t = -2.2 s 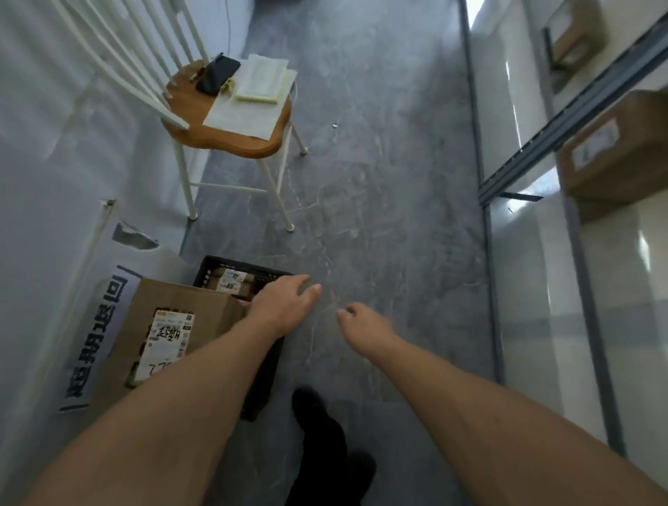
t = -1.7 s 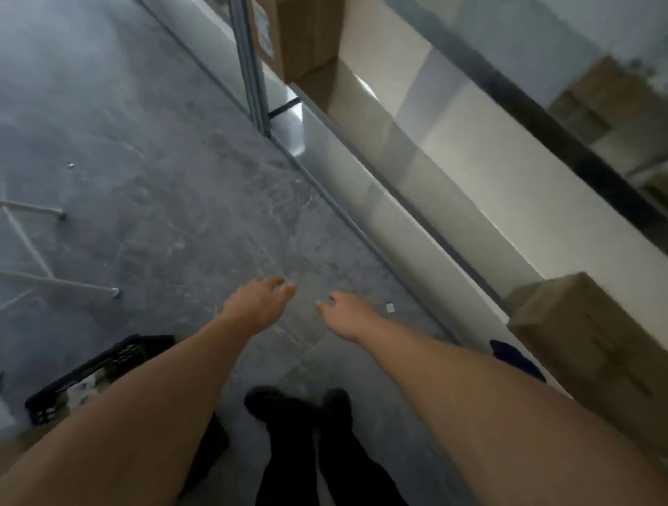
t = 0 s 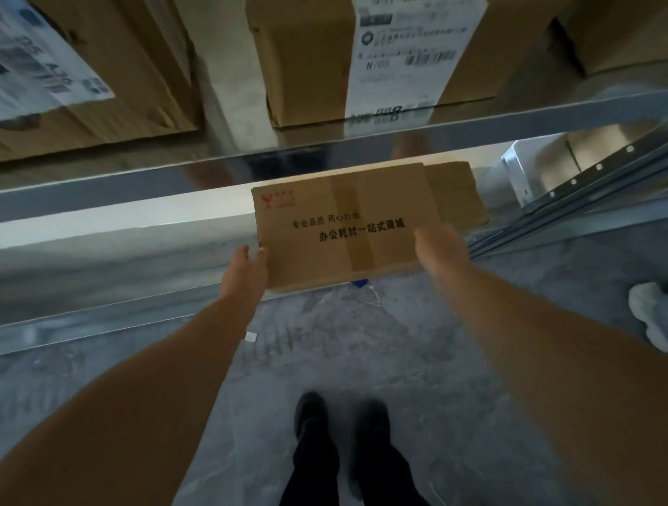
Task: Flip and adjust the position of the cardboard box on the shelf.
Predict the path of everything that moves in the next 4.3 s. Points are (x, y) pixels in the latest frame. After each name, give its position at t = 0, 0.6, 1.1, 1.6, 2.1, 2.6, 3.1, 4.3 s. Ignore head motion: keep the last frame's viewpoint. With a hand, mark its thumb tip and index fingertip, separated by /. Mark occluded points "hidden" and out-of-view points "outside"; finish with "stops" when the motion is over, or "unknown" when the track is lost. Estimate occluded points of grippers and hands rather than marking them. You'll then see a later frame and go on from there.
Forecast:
flat cardboard box with printed text: (347, 226) (358, 246) (345, 262) (350, 259) (347, 257) (337, 270) (342, 265) (333, 233)
left hand: (262, 250)/(250, 245) (264, 246)/(275, 256) (236, 263)/(253, 267) (216, 257)/(242, 265) (208, 258)/(226, 266) (197, 255)/(236, 262) (215, 254)/(232, 263) (231, 241)/(247, 247)
right hand: (424, 233)/(422, 238) (442, 228)/(431, 236) (445, 229)/(430, 243) (464, 224)/(441, 237) (460, 228)/(441, 239) (445, 228)/(423, 245) (450, 235)/(431, 241) (431, 223)/(409, 233)

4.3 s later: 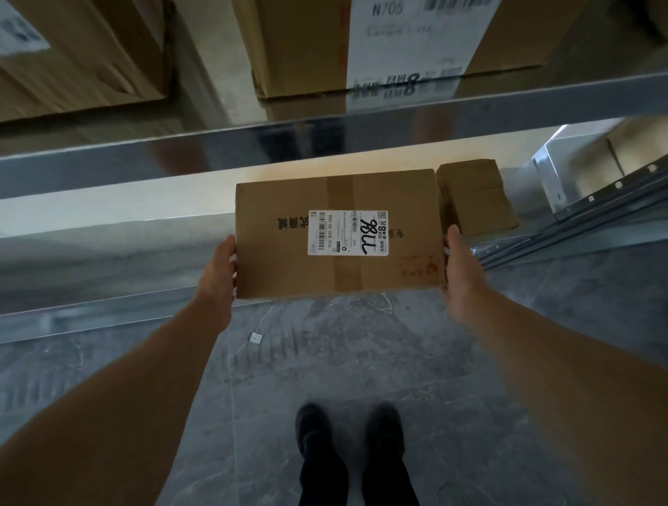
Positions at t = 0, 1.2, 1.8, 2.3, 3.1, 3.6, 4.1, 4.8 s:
flat cardboard box with printed text: (339, 234) (330, 229) (316, 229) stops
small cardboard box with white label: (476, 197) (476, 197) (476, 197) (476, 197) (487, 213) (489, 223) (497, 227) (504, 228)
left hand: (230, 239)/(248, 245) (219, 228)/(217, 229) (347, 204)/(339, 200) (471, 199)/(458, 203) (469, 207)/(464, 223) (463, 213)/(460, 226) (459, 207)/(475, 220) (464, 194)/(477, 214)
right hand: (450, 227)/(423, 237) (427, 228)/(413, 237) (525, 195)/(512, 205) (545, 193)/(525, 201) (533, 194)/(513, 214) (551, 203)/(519, 220) (549, 212)/(526, 234) (561, 201)/(534, 222)

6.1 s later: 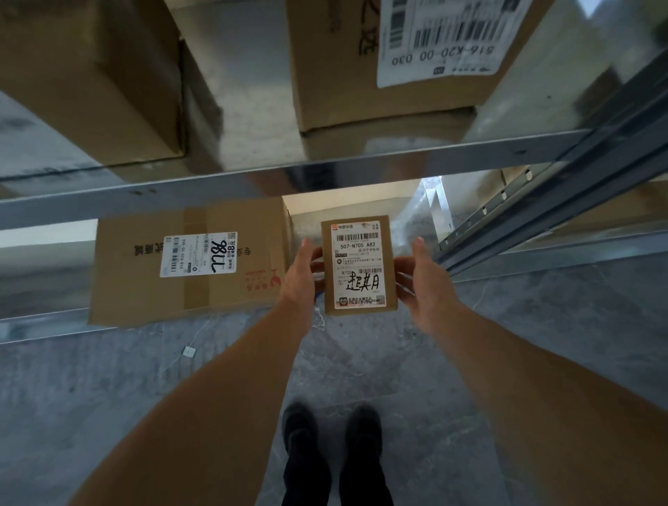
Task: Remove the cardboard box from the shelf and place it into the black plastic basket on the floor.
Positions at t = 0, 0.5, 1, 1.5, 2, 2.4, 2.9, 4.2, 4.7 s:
small cardboard box with white label: (358, 265) (302, 306) (70, 477) outside outside outside outside outside outside
left hand: (309, 241)/(337, 253) (228, 289)/(275, 302) outside/(13, 501) outside outside outside outside outside outside
right hand: (416, 242)/(386, 268) (363, 279)/(338, 305) (149, 414)/(137, 445) outside outside outside outside outside outside

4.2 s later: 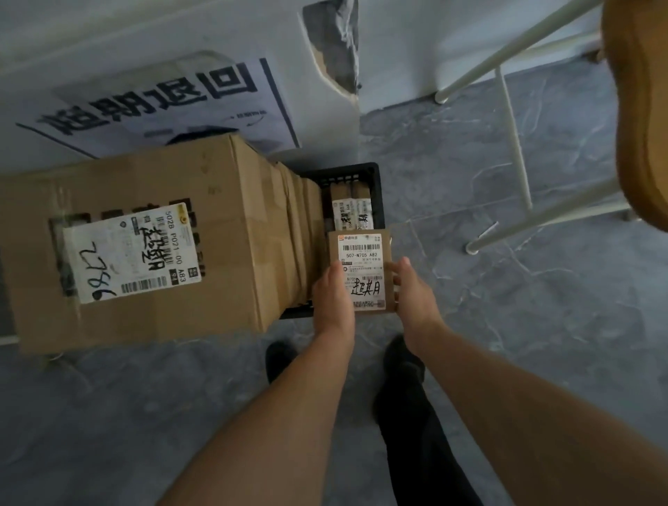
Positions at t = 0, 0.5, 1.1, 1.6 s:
left hand: (341, 256)/(362, 262) (339, 264)/(333, 268) (348, 265)/(345, 263) (352, 270)/(339, 268)
right hand: (403, 260)/(375, 271) (389, 257)/(362, 271) (384, 261)/(364, 267) (373, 267)/(365, 268)

